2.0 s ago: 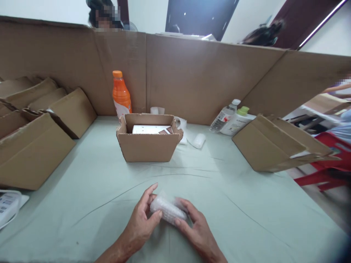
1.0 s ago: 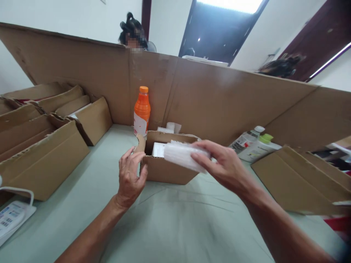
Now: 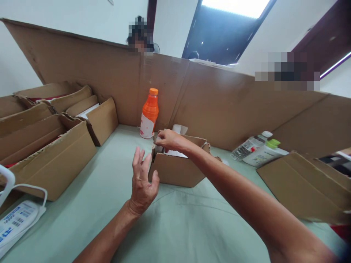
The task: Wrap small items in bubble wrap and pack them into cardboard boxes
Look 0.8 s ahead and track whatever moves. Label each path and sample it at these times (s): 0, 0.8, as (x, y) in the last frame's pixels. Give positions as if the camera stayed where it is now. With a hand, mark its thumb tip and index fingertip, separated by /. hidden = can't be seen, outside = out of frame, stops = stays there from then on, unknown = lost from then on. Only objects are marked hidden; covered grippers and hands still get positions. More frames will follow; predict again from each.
right hand: (156, 144)/(157, 145) (207, 187)/(210, 174)

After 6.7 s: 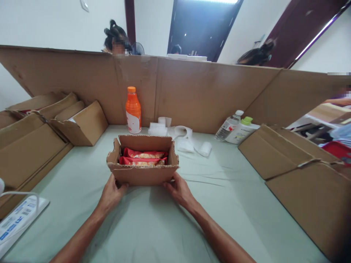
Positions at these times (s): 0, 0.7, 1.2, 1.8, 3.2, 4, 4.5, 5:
cardboard box with red snack packets: (144, 164) (144, 154) stops
bubble wrap strip: (204, 149) (204, 149) (216, 154) (160, 198) (157, 232) (185, 224) (169, 216) (168, 224)
left hand: (127, 182)/(123, 173) (132, 174)/(124, 172) (132, 174)/(124, 171) (136, 210)/(133, 188) (153, 223)/(156, 229) outside (157, 242)/(152, 207) outside/(161, 242)
right hand: (166, 184)/(165, 175) (203, 154)/(204, 150) (224, 162)/(223, 160) (173, 198)/(166, 199) (174, 212)/(172, 199) (203, 166)/(201, 167) (187, 181)/(187, 171) (189, 224)/(180, 209)

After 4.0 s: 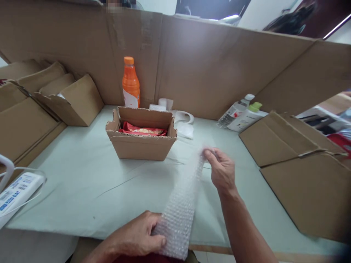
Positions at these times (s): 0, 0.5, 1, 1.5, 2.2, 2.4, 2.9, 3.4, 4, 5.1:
bubble wrap strip: (181, 205) (166, 195) (164, 204) (174, 190) stops
left hand: (159, 245)/(161, 242) (153, 218)/(150, 187) (151, 235)/(156, 217) (157, 203)/(160, 188) (156, 199)/(146, 177) (152, 218)/(161, 203) (150, 211)/(160, 210) (152, 210)/(160, 196) (154, 208)/(161, 201) (151, 216)/(161, 207)
right hand: (205, 151)/(202, 152) (186, 164)/(186, 156) (184, 203)/(176, 190) (172, 210)/(165, 206) (175, 206)/(175, 191) (174, 205)/(174, 192) (174, 208)/(174, 194) (173, 208)/(171, 200) (172, 210)/(170, 204) (173, 222)/(166, 214)

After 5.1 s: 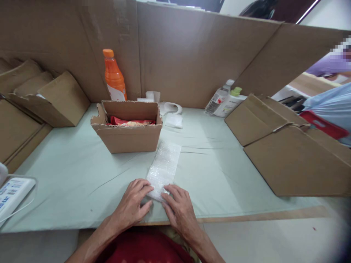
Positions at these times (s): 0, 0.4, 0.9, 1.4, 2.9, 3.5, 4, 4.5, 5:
left hand: (147, 199)/(155, 191) (146, 192)/(152, 191) (152, 191)/(157, 184) (153, 187)/(160, 182) (153, 193)/(158, 187) (153, 186)/(158, 182) (152, 191)/(158, 185) (150, 190)/(158, 182) (150, 188)/(160, 180)
right hand: (168, 202)/(161, 196) (168, 196)/(163, 193) (168, 192)/(163, 188) (170, 194)/(165, 189) (170, 193)/(166, 190) (168, 189)/(164, 182) (168, 190)/(164, 184) (168, 188)/(164, 184) (170, 187)/(167, 179)

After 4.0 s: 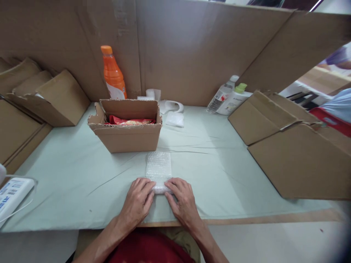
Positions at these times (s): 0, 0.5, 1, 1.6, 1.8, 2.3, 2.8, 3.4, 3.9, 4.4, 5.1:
bubble wrap strip: (159, 175) (159, 174) (162, 174) (160, 173) (160, 173) (159, 175) (160, 176) (159, 176) (158, 177) (176, 170) (158, 116)
left hand: (151, 192)/(157, 186) (149, 191)/(157, 183) (150, 189)/(160, 181) (150, 186)/(156, 179) (151, 184)/(156, 179) (150, 183)/(154, 176) (151, 179)/(153, 172) (150, 181)/(153, 175) (151, 179)/(153, 175) (125, 168)/(130, 161) (108, 143)/(115, 137)
right hand: (168, 191)/(164, 185) (168, 189)/(164, 185) (170, 188)/(167, 180) (166, 184)/(163, 183) (167, 183)/(163, 178) (164, 183)/(160, 180) (165, 181)/(164, 170) (164, 183)/(161, 175) (163, 183)/(161, 178) (185, 174)/(186, 173) (163, 112)/(163, 110)

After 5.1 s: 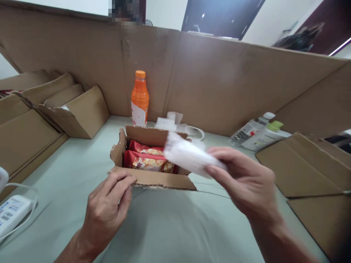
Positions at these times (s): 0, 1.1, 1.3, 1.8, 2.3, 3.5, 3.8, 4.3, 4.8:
cardboard box with red snack packets: (152, 161) (152, 157) (152, 157) (185, 174) (195, 188) (265, 160) stops
bubble wrap strip: (189, 156) (153, 156) (147, 156) (147, 156) (147, 156) hidden hidden hidden hidden
left hand: (127, 184)/(137, 179) (115, 181)/(115, 165) (114, 176)/(100, 156) (154, 191)/(149, 175) (171, 199)/(163, 187) (190, 220)/(193, 217) (187, 220)/(196, 217) (174, 207)/(182, 201) (70, 107)/(65, 95)

